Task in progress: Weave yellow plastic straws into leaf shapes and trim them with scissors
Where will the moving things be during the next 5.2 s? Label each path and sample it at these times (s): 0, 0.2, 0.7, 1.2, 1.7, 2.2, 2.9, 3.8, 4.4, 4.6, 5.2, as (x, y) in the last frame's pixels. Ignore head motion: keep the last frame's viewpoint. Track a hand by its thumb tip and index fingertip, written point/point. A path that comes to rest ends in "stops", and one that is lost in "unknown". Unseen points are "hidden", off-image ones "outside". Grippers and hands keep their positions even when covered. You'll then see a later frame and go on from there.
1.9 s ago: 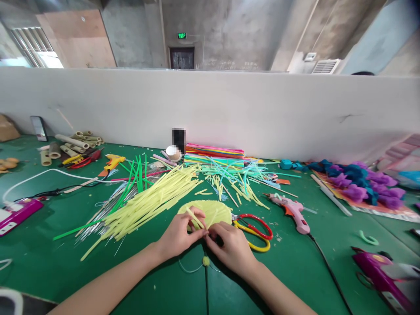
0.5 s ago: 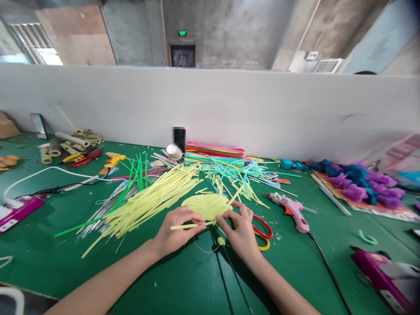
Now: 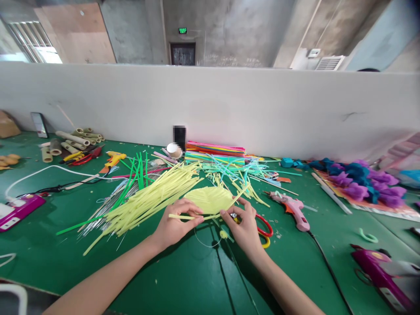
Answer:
yellow woven leaf on a wire stem: (209, 200) (210, 197) (214, 191) (233, 184) (200, 213) (190, 228) (190, 230) (189, 228) (188, 225) (188, 226) (190, 230)
long yellow fuzzy straw: (213, 216) (213, 215) (216, 211) (238, 202) (213, 235) (212, 241) (208, 247) (202, 246) (201, 242) (200, 244) (209, 249)
left hand: (202, 219)/(202, 215) (202, 217)/(202, 214) (200, 211)/(199, 208) (184, 194)/(182, 189) (188, 199)/(192, 190) (196, 213)/(199, 209) (197, 214)/(198, 211) (196, 210)/(197, 206) (193, 207)/(195, 203) (194, 209)/(196, 204) (196, 213)/(200, 208)
right hand: (223, 210)/(225, 218) (224, 209)/(226, 218) (228, 206)/(227, 214) (243, 201)/(242, 207) (220, 227)/(220, 231) (223, 218)/(222, 220) (232, 212)/(227, 202) (223, 218)/(216, 209) (225, 217)/(222, 212) (224, 216)/(222, 205) (221, 214)/(221, 207)

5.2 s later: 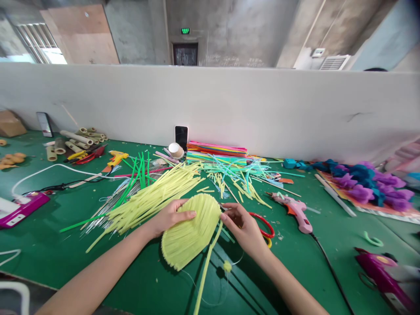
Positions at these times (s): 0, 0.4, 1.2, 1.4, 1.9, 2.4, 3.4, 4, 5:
yellow woven leaf on a wire stem: (191, 230) (192, 232) (186, 209) (185, 206) (185, 205) (187, 207) (190, 205) (195, 201) (203, 225)
long yellow fuzzy straw: (210, 249) (211, 251) (209, 218) (206, 214) (208, 214) (212, 206) (212, 205) (211, 189) (211, 194)
left hand: (197, 213)/(201, 208) (198, 215)/(203, 208) (187, 195)/(188, 192) (185, 193)/(186, 188) (185, 193)/(185, 188) (187, 194)/(186, 188) (187, 195)/(187, 189) (189, 200)/(190, 186) (192, 222)/(200, 210)
right hand: (222, 215)/(223, 208) (224, 219)/(219, 204) (228, 213)/(228, 216) (210, 238)/(210, 240) (215, 224)/(206, 228) (211, 227)/(214, 229) (210, 228)/(211, 229) (218, 217)/(214, 215) (222, 222)/(219, 215)

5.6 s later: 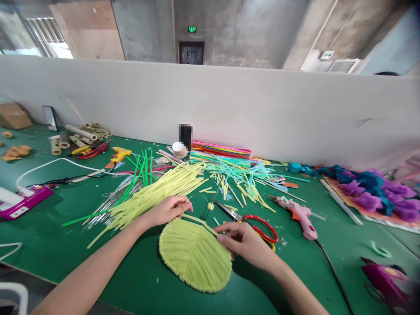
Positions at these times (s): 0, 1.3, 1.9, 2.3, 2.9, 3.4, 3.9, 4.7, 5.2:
yellow woven leaf on a wire stem: (196, 254) (195, 252) (198, 251) (198, 248) (202, 248) (202, 248) (201, 250) (205, 241) (194, 229)
long yellow fuzzy straw: (198, 220) (189, 215) (190, 216) (195, 217) (193, 216) (193, 219) (193, 220) (207, 240) (185, 230)
left hand: (192, 205)/(192, 213) (181, 210)/(175, 212) (181, 212)/(176, 214) (195, 214)/(197, 206) (204, 276)/(207, 219) (209, 279)/(207, 212) (206, 276)/(210, 213) (202, 227)/(204, 194) (199, 204)/(208, 204)
right hand: (217, 237)/(212, 237) (227, 230)/(229, 240) (226, 229)/(228, 238) (226, 230)/(224, 234) (233, 232)/(226, 236) (232, 232)/(228, 236) (230, 223)/(226, 220) (229, 226)/(213, 216) (217, 219)/(213, 217)

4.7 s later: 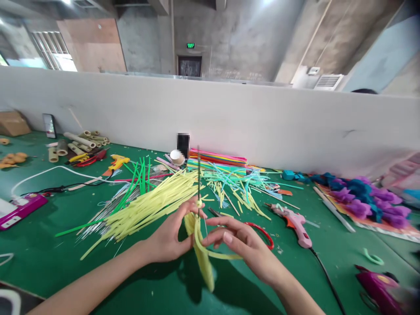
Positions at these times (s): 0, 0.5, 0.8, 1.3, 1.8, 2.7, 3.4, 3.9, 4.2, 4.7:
yellow woven leaf on a wire stem: (201, 249) (190, 237) (197, 228) (198, 227) (193, 219) (193, 232) (206, 208) (184, 196) (191, 206) (191, 208)
long yellow fuzzy straw: (202, 249) (181, 238) (187, 227) (188, 230) (182, 210) (181, 211) (207, 185) (186, 176) (194, 184) (193, 185)
left hand: (197, 235)/(200, 202) (195, 212)/(204, 212) (203, 208)/(210, 204) (207, 210)/(214, 205) (191, 195)/(197, 193) (183, 195)/(190, 196) (197, 233)/(206, 212) (182, 196)/(185, 189) (192, 205)/(192, 191) (193, 206)/(195, 193)
right hand: (223, 234)/(208, 224) (212, 227)/(209, 225) (209, 212)/(207, 213) (208, 214)/(207, 216) (204, 222)/(202, 219) (216, 212)/(218, 210) (228, 206)/(222, 201) (227, 226)/(230, 191) (223, 209)/(220, 203) (217, 216)/(214, 207)

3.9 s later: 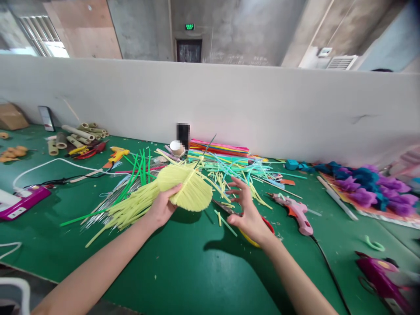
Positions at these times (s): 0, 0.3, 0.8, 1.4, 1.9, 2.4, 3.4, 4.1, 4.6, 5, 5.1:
yellow woven leaf on a wire stem: (184, 186) (192, 196) (192, 198) (189, 194) (189, 194) (189, 196) (202, 195) (200, 202) (196, 202) stops
long yellow fuzzy straw: (186, 166) (194, 173) (194, 174) (193, 174) (193, 173) (194, 175) (206, 179) (201, 190) (197, 190) stops
left hand: (183, 186)/(185, 179) (192, 195)/(193, 181) (194, 196)/(195, 183) (189, 191)/(191, 183) (185, 190)/(189, 184) (185, 190)/(190, 188) (188, 191)/(179, 183) (209, 188)/(204, 175) (210, 193)/(210, 190) (213, 193)/(211, 194) (212, 194)/(210, 195)
right hand: (228, 215)/(232, 180) (225, 198)/(222, 193) (218, 205)/(215, 196) (219, 205)/(213, 196) (219, 202)/(217, 198) (219, 205)/(217, 204) (228, 196)/(226, 199) (225, 200)/(220, 202) (223, 196)/(218, 194) stops

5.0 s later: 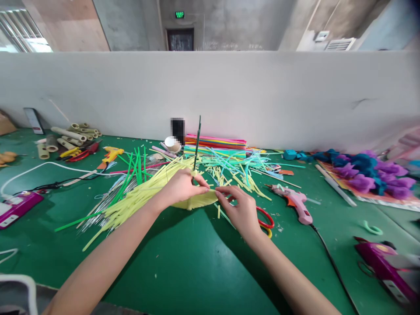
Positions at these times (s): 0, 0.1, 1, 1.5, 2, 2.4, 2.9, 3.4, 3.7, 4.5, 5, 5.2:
yellow woven leaf on a wire stem: (192, 199) (192, 200) (190, 202) (195, 205) (195, 206) (197, 208) (198, 209) (197, 210) (196, 209) (196, 211) stops
left hand: (209, 189)/(207, 189) (209, 190)/(207, 190) (206, 187)/(203, 187) (209, 186)/(206, 185) (209, 185)/(207, 184) (212, 188)/(209, 187) (214, 189)/(212, 189) (214, 191)/(212, 191) (213, 189)/(211, 188) (214, 193)/(211, 193) (214, 196)/(213, 194) (211, 199)/(209, 197)

